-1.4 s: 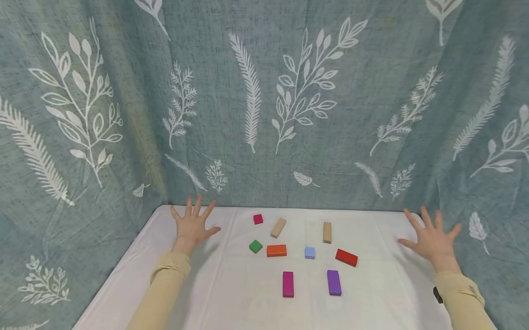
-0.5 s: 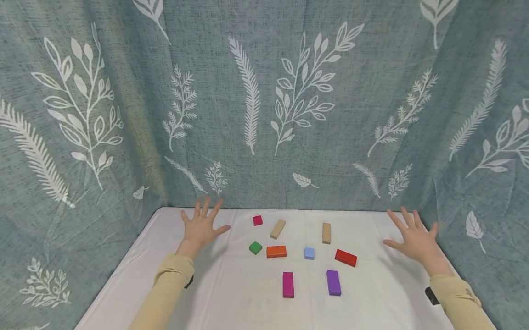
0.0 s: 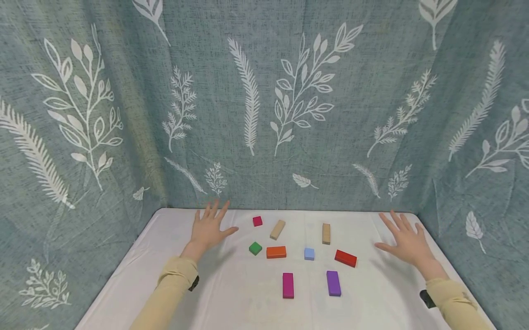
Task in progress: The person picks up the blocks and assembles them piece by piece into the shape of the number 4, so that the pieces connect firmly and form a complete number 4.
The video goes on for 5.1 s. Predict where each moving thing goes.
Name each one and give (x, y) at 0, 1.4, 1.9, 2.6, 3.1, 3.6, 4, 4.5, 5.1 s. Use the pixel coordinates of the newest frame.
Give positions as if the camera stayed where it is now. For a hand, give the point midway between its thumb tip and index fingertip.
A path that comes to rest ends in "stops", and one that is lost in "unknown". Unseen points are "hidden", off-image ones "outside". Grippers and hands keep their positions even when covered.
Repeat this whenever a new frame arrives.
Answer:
left hand: (224, 213) (246, 222) (259, 231) (270, 248) (274, 263) (275, 273) (277, 276) stops
right hand: (363, 225) (339, 239) (331, 246) (324, 258) (322, 268) (322, 275) stops

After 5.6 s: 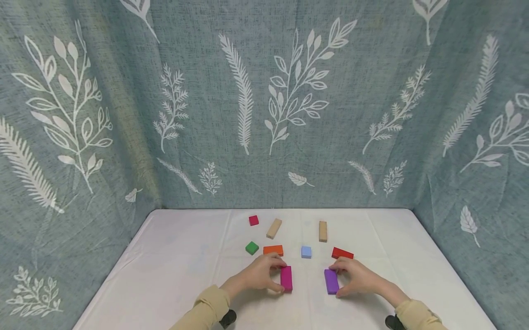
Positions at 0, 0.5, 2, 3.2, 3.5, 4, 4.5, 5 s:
magenta rectangular block: (286, 279) (292, 276) (304, 267) stops
purple rectangular block: (331, 281) (332, 281) (338, 271) stops
left hand: (275, 274) (281, 272) (292, 263) (295, 262) (295, 261) (295, 262) (297, 258) (299, 251)
right hand: (319, 278) (320, 277) (325, 268) stops

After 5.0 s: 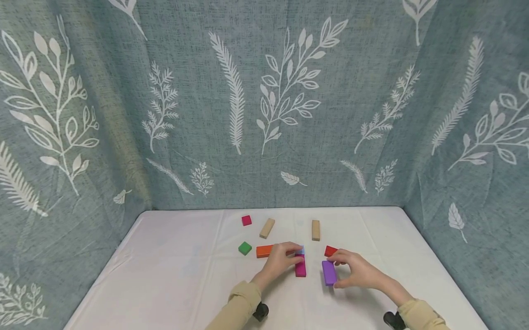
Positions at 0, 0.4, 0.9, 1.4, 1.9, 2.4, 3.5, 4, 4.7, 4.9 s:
purple rectangular block: (329, 273) (325, 272) (318, 269) (312, 274) (304, 278) (303, 282) (302, 287) stops
right hand: (316, 269) (313, 269) (305, 267) (300, 272) (291, 277) (290, 280) (290, 284) (290, 284) (292, 271) (296, 262)

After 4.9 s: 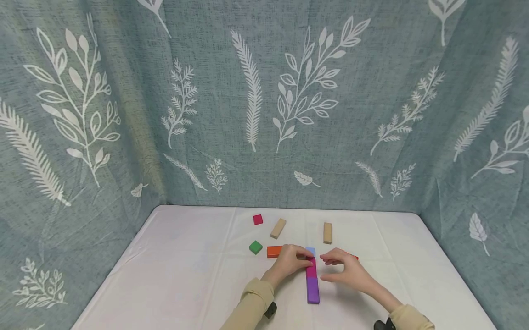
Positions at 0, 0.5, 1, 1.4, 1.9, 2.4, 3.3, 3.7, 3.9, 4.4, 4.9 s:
long red rectangular block: (355, 258) (355, 258) (355, 258) (355, 258) (355, 258) (355, 258) (347, 256) (347, 255) (347, 255) (350, 247) (356, 229)
right hand: (309, 263) (324, 243) (337, 235) (341, 238) (341, 249) (340, 254) (339, 256) (339, 256) (339, 256) (343, 249) (348, 232)

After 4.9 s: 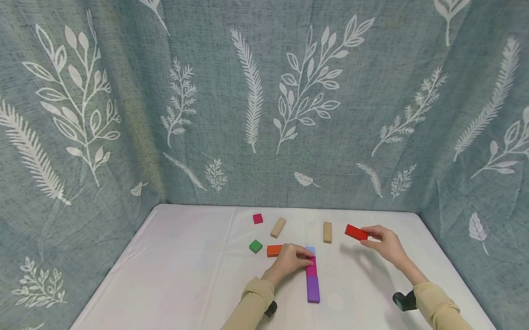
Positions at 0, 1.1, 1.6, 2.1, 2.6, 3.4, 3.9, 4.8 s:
long red rectangular block: (356, 233) (354, 223) (345, 224) (337, 229) (331, 232) (327, 243) (326, 248) (326, 251)
right hand: (348, 233) (346, 223) (338, 223) (329, 227) (323, 230) (319, 241) (318, 246) unknown

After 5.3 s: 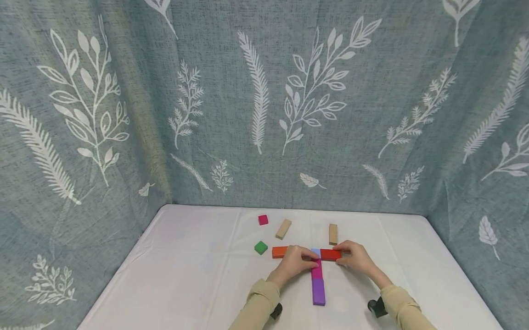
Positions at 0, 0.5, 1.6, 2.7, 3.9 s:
right hand: (322, 252) (322, 253) (322, 253) (325, 233) (327, 227)

